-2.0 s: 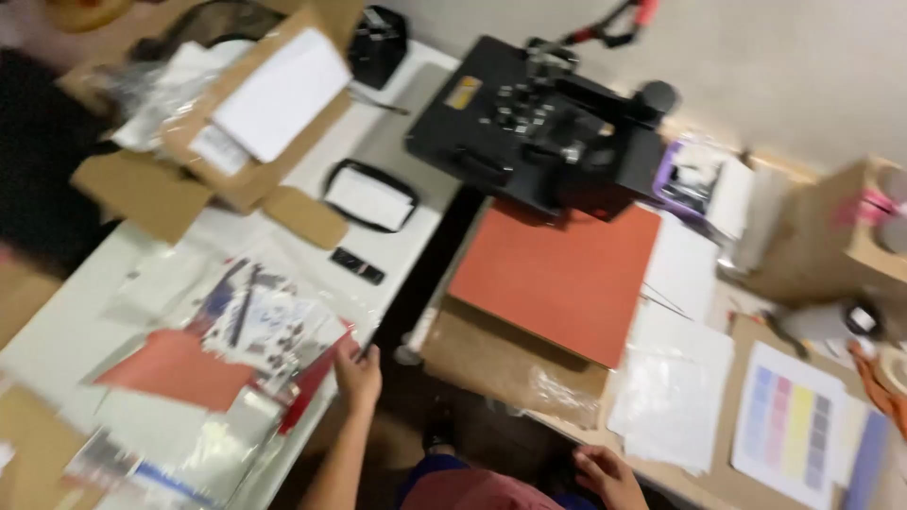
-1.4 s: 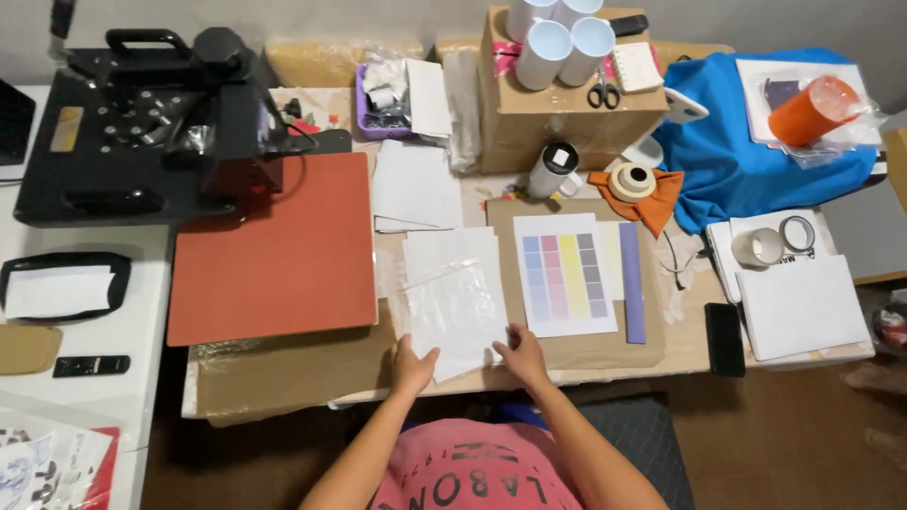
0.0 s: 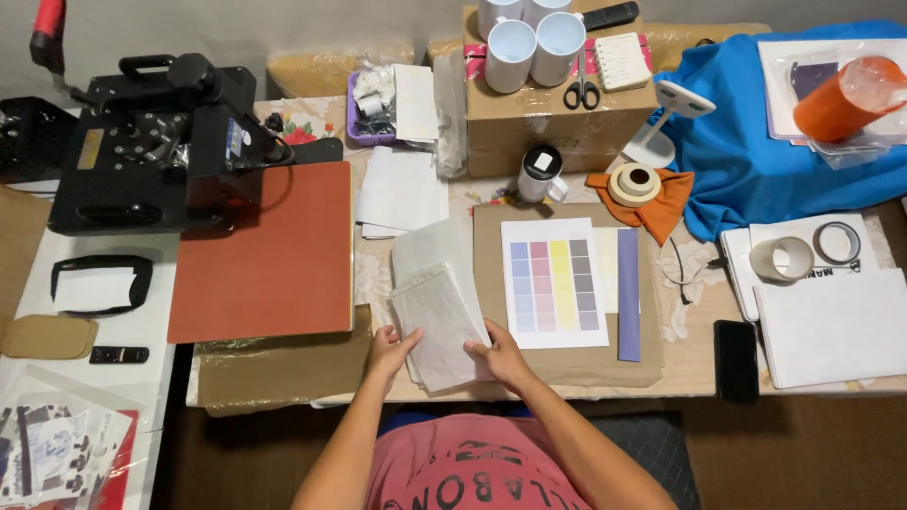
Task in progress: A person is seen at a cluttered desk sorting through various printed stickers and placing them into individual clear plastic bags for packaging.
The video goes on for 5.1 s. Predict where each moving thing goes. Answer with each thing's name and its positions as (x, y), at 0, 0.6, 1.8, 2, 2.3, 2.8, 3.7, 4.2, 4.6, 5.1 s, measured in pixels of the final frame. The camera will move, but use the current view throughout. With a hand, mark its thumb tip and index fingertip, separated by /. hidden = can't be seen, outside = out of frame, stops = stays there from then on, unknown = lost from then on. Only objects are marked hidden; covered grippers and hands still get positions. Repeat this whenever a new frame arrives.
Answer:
clear plastic sleeves with papers: (439, 331) (441, 319) (603, 343) (621, 367) (604, 378) (463, 373) outside outside outside hidden
stack of glossy white sheets: (438, 290) (432, 304) (443, 315) (447, 312) (450, 308) (453, 297) stops
left hand: (424, 329)/(390, 328) (434, 344)/(421, 325) (413, 325)/(417, 314) (426, 316)/(423, 312) (426, 320)/(390, 301) (460, 381)/(437, 351) outside outside outside unknown
right hand: (463, 343)/(462, 323) (477, 332)/(492, 307) (619, 379)/(626, 360) (642, 397)/(648, 376) (636, 394)/(630, 372) (496, 378)/(503, 320) outside outside outside outside

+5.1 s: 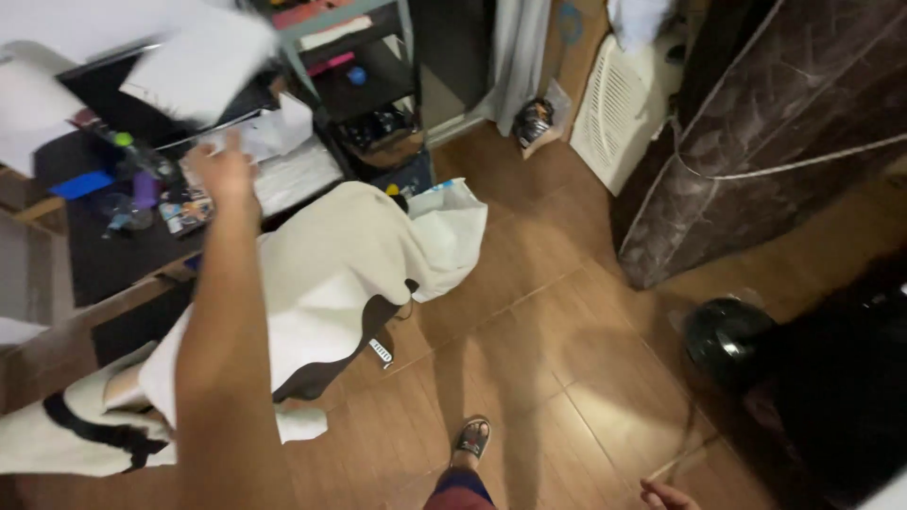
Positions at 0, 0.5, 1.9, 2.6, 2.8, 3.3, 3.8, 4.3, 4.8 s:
left hand: (231, 127)/(214, 142) outside outside outside outside unknown
right hand: (646, 491)/(641, 478) outside outside outside outside outside unknown

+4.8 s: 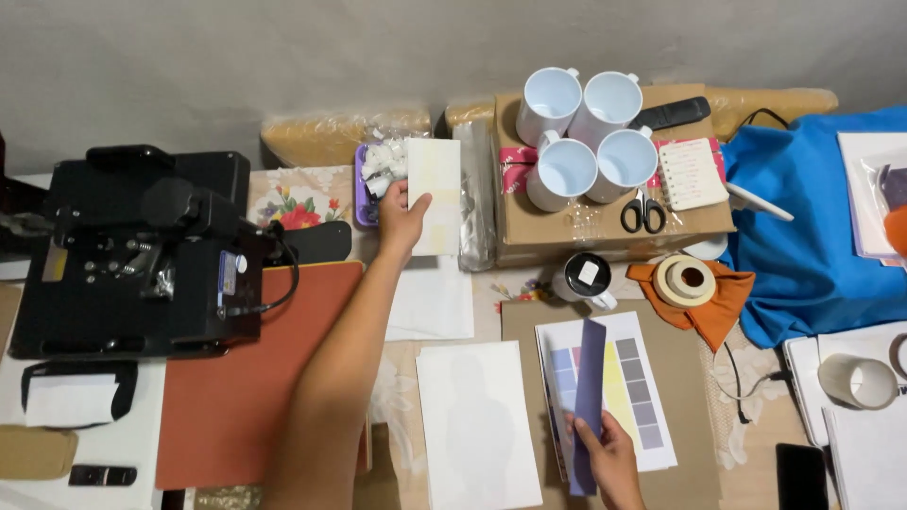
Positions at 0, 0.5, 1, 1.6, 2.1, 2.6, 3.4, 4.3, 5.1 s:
purple paper strip: (588, 404) (591, 423) (607, 431) (615, 440) (614, 442) (613, 440) (608, 418) (643, 447) (638, 400)
cream paper strip: (434, 195) (436, 152) (439, 184) (415, 156) (436, 181) (463, 172) (460, 188) stops
stack of narrow white paper strips: (440, 196) (440, 196) (440, 196) (417, 158) (437, 184) (465, 175) (461, 193) stops
stack of sheets with color chart: (609, 394) (609, 394) (609, 394) (609, 394) (609, 394) (609, 394) (609, 394) (609, 394) (588, 388)
left hand: (427, 195)/(418, 186) (431, 153)/(424, 147) (438, 185)/(410, 180) (410, 162)/(408, 150) (432, 188)/(417, 176) (459, 172)/(430, 157) (226, 344)/(226, 342) (227, 335)/(203, 345) (580, 422)/(537, 402)
right hand: (578, 419)/(575, 412) (581, 450)/(581, 445) (596, 460)/(599, 454) (605, 469)/(606, 463) (604, 470)/(607, 463) (604, 467)/(604, 461) (609, 435)/(610, 425) (636, 464)/(633, 457) (643, 419)/(653, 406)

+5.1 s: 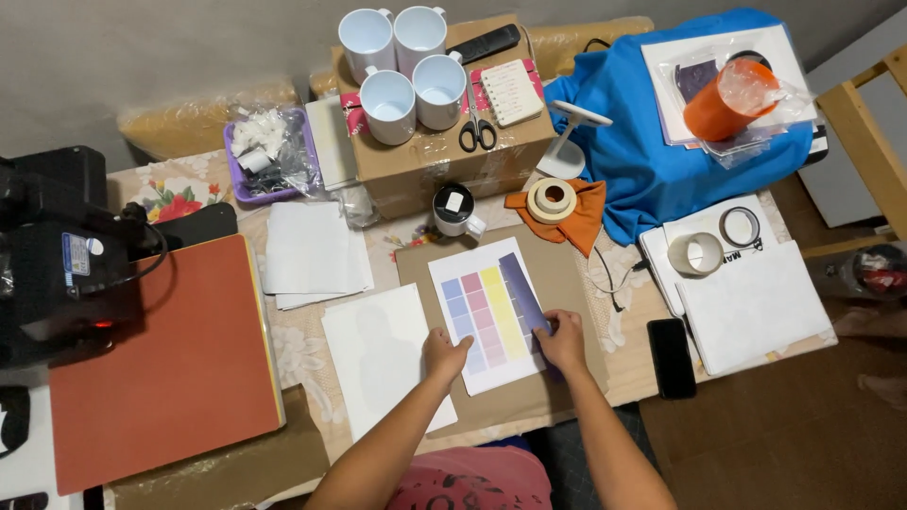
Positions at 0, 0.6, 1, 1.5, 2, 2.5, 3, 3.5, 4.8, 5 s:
stack of glossy white sheets: (385, 363) (385, 363) (385, 363) (385, 363) (385, 363) (385, 363) (387, 368) (389, 369) (437, 344) (437, 346)
purple paper strip: (527, 312) (529, 345) (539, 350) (558, 345) (527, 345) (550, 332) (554, 339) (554, 339) (542, 337) (531, 335)
stack of sheets with color chart: (490, 315) (500, 332) (511, 336) (522, 334) (504, 334) (526, 321) (540, 325) (542, 324) (526, 321) (518, 320)
left hand: (475, 338)/(441, 333) (474, 343)/(459, 339) (466, 332)/(463, 333) (472, 336)/(463, 338) (474, 337)/(456, 331) (505, 332)/(489, 322) (371, 378)/(336, 381) (366, 365)/(334, 379) (411, 344)/(396, 335) (412, 344)/(395, 335)
right hand: (538, 329)/(546, 317) (535, 348)/(552, 340) (562, 350)/(566, 343) (581, 342)/(582, 327) (544, 348)/(554, 329) (561, 336)/(577, 310) (561, 344)/(569, 321) (429, 378)/(440, 359) (561, 332)/(588, 324) (551, 333)/(567, 322)

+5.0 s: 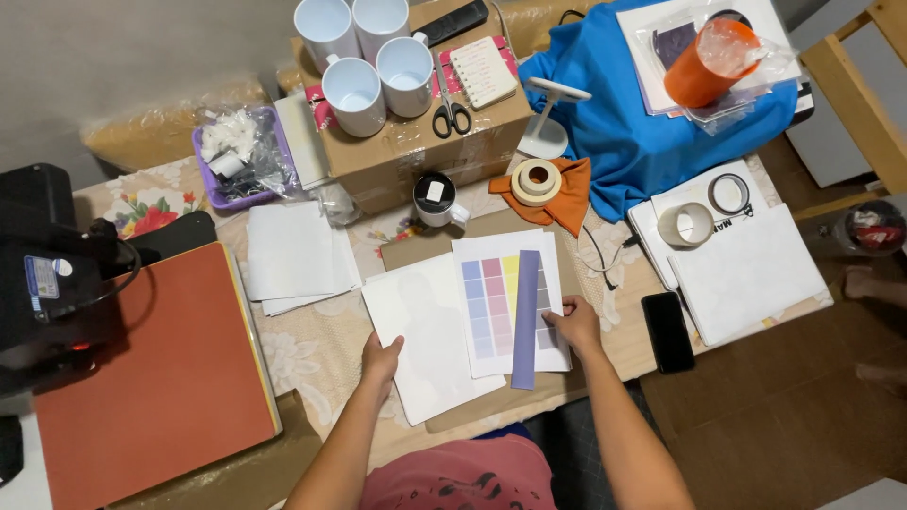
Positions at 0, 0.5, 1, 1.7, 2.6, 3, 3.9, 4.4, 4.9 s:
stack of glossy white sheets: (431, 337) (402, 357) (450, 352) (551, 326) (759, 272) (752, 278) (749, 279) (753, 275) (767, 275)
stack of sheets with color chart: (512, 305) (529, 306) (540, 304) stops
left hand: (404, 338)/(387, 330) (373, 352)/(363, 338) (404, 360)/(390, 326) (510, 341)/(509, 302) (534, 389)/(537, 382) (523, 385)/(527, 384) (517, 381)/(519, 381) stops
right hand: (546, 315)/(561, 303) (565, 306)/(570, 303) (512, 373)/(506, 334) (597, 367)/(605, 329) (759, 304)/(780, 313) (747, 308)/(761, 318) (751, 297)/(754, 308) (764, 295)/(764, 306) (772, 287)/(756, 289)

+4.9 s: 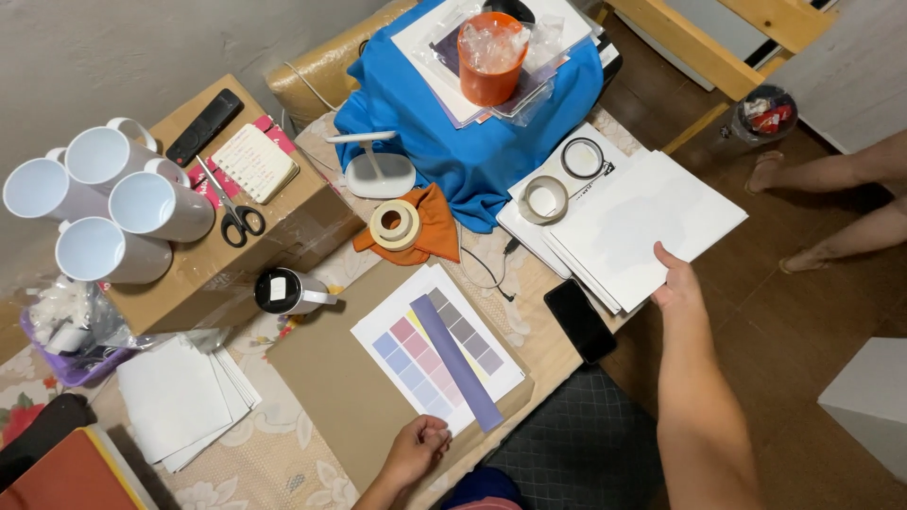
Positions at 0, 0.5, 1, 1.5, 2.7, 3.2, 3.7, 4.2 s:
stack of glossy white sheets: (649, 229) (646, 326) outside outside hidden hidden (259, 487) (258, 473)
stack of white paper: (645, 234) (640, 329) (412, 500) outside hidden hidden (264, 488) (266, 472)
black-handled scissors: (234, 214) (234, 214) (234, 214) (234, 214) (259, 226) (254, 85) (225, 114) (315, 109)
long black remote: (204, 126) (204, 126) (204, 126) (204, 126) (204, 126) (204, 126) (210, 137) (276, 127)
left hand: (446, 430)/(448, 431) (436, 372)/(450, 344) outside/(333, 463) outside unknown
right hand: (655, 242)/(646, 246) (669, 380)/(672, 337) outside/(490, 398) outside/(341, 487) (264, 250)/(273, 218) (250, 135)/(239, 95) (232, 127)/(221, 114) (284, 154)/(292, 132)

